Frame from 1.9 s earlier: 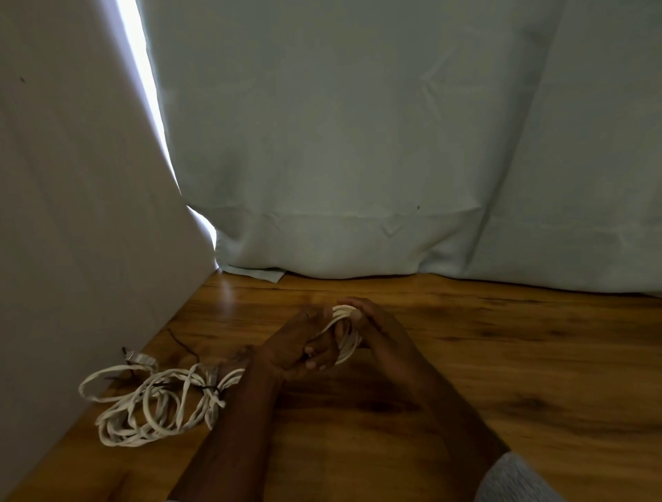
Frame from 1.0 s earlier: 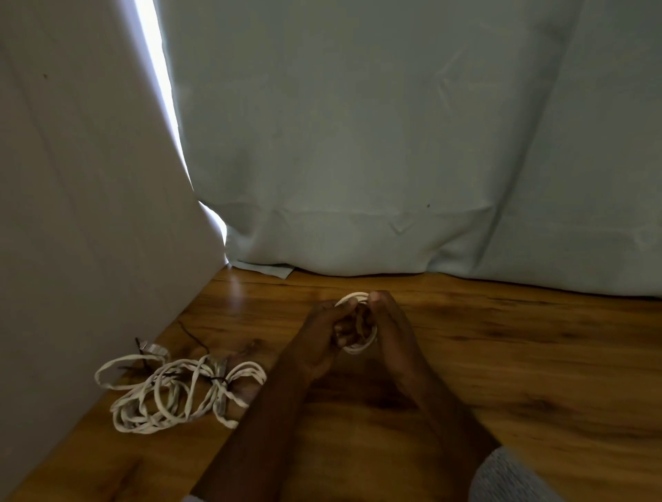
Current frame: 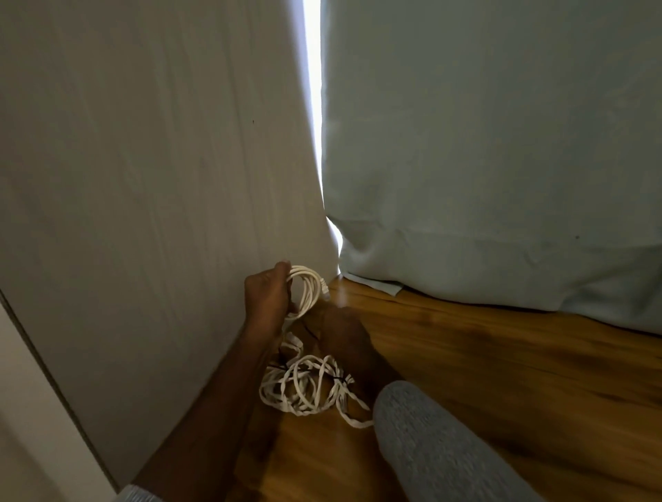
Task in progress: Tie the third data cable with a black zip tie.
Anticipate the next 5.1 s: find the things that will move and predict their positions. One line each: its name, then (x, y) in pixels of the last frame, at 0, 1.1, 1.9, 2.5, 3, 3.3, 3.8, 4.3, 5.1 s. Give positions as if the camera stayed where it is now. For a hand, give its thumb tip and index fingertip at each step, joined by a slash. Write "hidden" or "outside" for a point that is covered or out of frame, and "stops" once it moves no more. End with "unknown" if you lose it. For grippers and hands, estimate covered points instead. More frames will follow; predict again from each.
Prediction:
small coiled white data cable: (304, 291) (443, 337) (467, 341) (464, 338) (465, 342) (476, 363) (497, 369) stops
black zip tie: (312, 333) (492, 319) (477, 342) (468, 332) (463, 313) (497, 320) (525, 328) (518, 334) (516, 346)
left hand: (286, 262)/(293, 283) (410, 304)/(421, 315) (446, 318)/(462, 324) (442, 316)/(453, 337) (465, 321)/(472, 324) (482, 329)/(495, 338) (512, 335)/(513, 344) (507, 346)/(518, 351) (504, 343)/(514, 348)
right hand: (321, 332)/(324, 322) (489, 351)/(488, 347) (478, 358)/(472, 355) (475, 356)/(472, 348) (478, 353)/(463, 344) (488, 331)/(483, 322) (508, 333)/(504, 327) (514, 335)/(518, 326) (518, 334)/(519, 316)

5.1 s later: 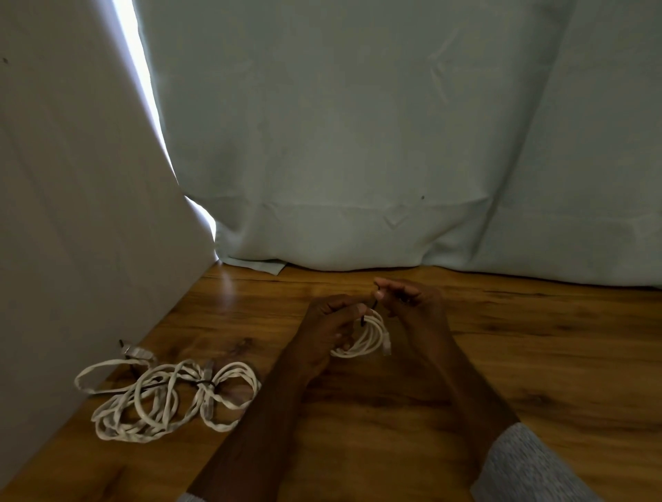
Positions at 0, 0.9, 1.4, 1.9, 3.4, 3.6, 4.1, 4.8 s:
small coiled white data cable: (362, 335) (359, 337) (354, 340) (353, 341) (352, 324) (351, 323) (355, 322) (360, 324)
black zip tie: (368, 309) (361, 316) (358, 317) (358, 315) (361, 293) (359, 293) (366, 293) (367, 292)
left hand: (365, 307)/(373, 309) (364, 307)/(371, 311) (359, 309)/(365, 315) (358, 310)/(363, 313) (357, 298)/(360, 304) (354, 298)/(359, 305) (359, 300)/(362, 300) (357, 292)/(360, 299)
right hand: (377, 295)/(377, 278) (368, 303)/(361, 293) (366, 308)/(359, 290) (364, 307)/(369, 293) (373, 285)/(372, 277) (360, 302)/(363, 281) (370, 295)/(365, 297) (375, 288)/(370, 290)

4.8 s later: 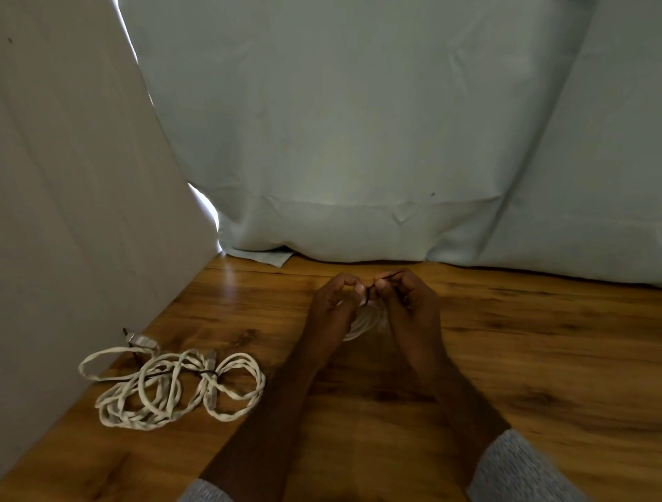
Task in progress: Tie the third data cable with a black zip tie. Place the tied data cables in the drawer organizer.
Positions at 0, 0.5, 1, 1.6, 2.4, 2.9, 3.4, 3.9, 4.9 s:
small coiled white data cable: (364, 318) (363, 311) (369, 312) (357, 300) (343, 287) (346, 313) (340, 330) (335, 333) (335, 336)
black zip tie: (372, 286) (369, 290) (381, 283) (376, 280) (333, 283) (311, 284) (306, 304) (290, 322) (290, 322)
left hand: (362, 286)/(365, 293) (356, 285)/(362, 295) (365, 293)/(366, 284) (359, 296)/(363, 297) (336, 296)/(341, 289) (322, 292)/(324, 300) (317, 305)/(310, 314) (305, 308)/(305, 312) (87, 430)/(88, 449)
right hand: (380, 282)/(376, 284) (377, 285)/(374, 291) (385, 277)/(377, 280) (374, 282)/(365, 297) (371, 289)/(369, 274) (363, 312)/(370, 291) (356, 317)/(362, 306) (347, 310)/(350, 315) (241, 369)/(253, 357)

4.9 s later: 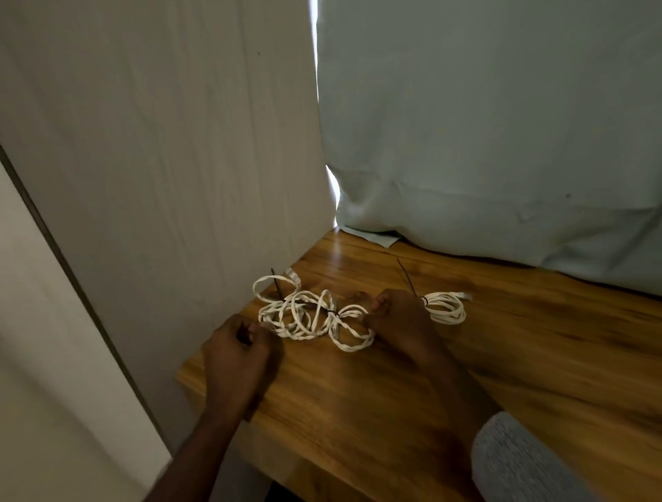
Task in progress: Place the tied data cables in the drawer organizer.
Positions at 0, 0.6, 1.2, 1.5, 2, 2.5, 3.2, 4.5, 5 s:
figure-eight white cable bundle: (331, 318) (349, 320) (347, 324) (350, 327) (356, 333) (360, 335) (379, 343) hidden hidden
loosely looped white cable bundle: (279, 306) (279, 306) (279, 306) (279, 306) (288, 308) (303, 307) (318, 299) outside hidden
left hand: (263, 324)/(265, 335) (263, 324)/(266, 334) (313, 311)/(309, 334) (240, 309)/(245, 313) (285, 303)/(272, 316) (300, 302)/(285, 316) (311, 302)/(309, 303) outside unknown
right hand: (359, 316)/(371, 309) (377, 328)/(385, 314) (372, 325)/(381, 310) (380, 326)/(381, 318) (380, 335)/(360, 309) (372, 334)/(358, 320) (399, 344)/(390, 328) unknown

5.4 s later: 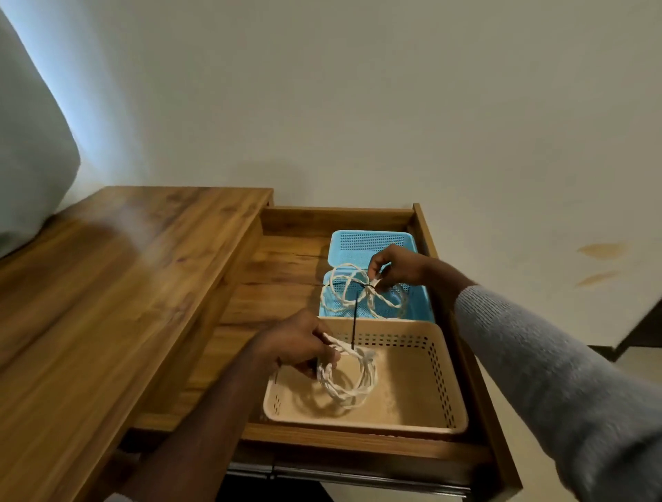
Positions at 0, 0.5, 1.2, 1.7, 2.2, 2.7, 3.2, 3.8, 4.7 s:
small coiled white data cable: hidden hidden hidden hidden hidden hidden outside (231, 267) (368, 245)
black zip tie: hidden hidden hidden hidden hidden hidden outside (170, 258) (345, 239)
figure-eight white cable bundle: (364, 290) (366, 306) (354, 303) stops
loosely looped white cable bundle: (348, 372) (362, 390) (357, 388) stops
left hand: (332, 359)/(334, 357) (353, 379)/(352, 375) (278, 296)/(278, 301) outside unknown
right hand: (382, 292)/(374, 283) (388, 309)/(377, 299) (331, 265)/(318, 267) (40, 324)/(30, 327) outside unknown

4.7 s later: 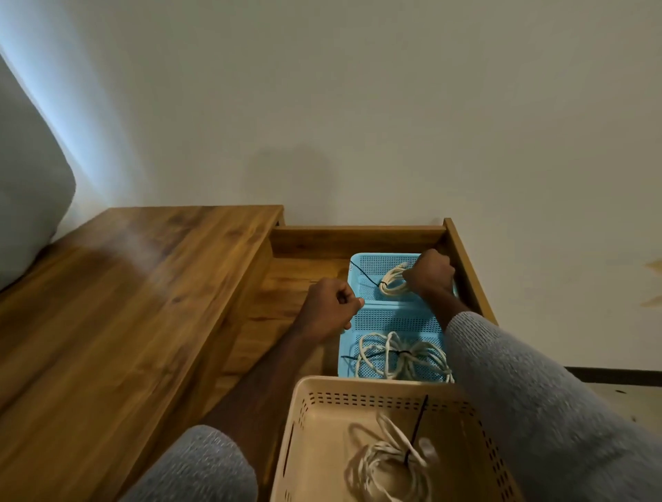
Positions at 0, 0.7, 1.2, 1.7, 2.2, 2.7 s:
small coiled white data cable: (395, 279) (465, 310) (465, 310) (465, 310) (465, 310) hidden
black zip tie: (367, 275) (432, 300) (432, 300) (432, 300) hidden hidden
wooden drawer: (357, 362) (357, 362) (328, 372) (263, 371) (226, 356) (221, 347)
left hand: (360, 298)/(352, 307) (581, 401)/(556, 350) (524, 426)/(500, 392) (385, 424)/(377, 371) (269, 462)/(264, 406) (219, 448)/(206, 396)
right hand: (404, 274)/(420, 269) (522, 333)/(521, 319) (479, 376)/(469, 348) (366, 378)/(366, 335) (263, 390)/(275, 331) (218, 392)/(233, 329)

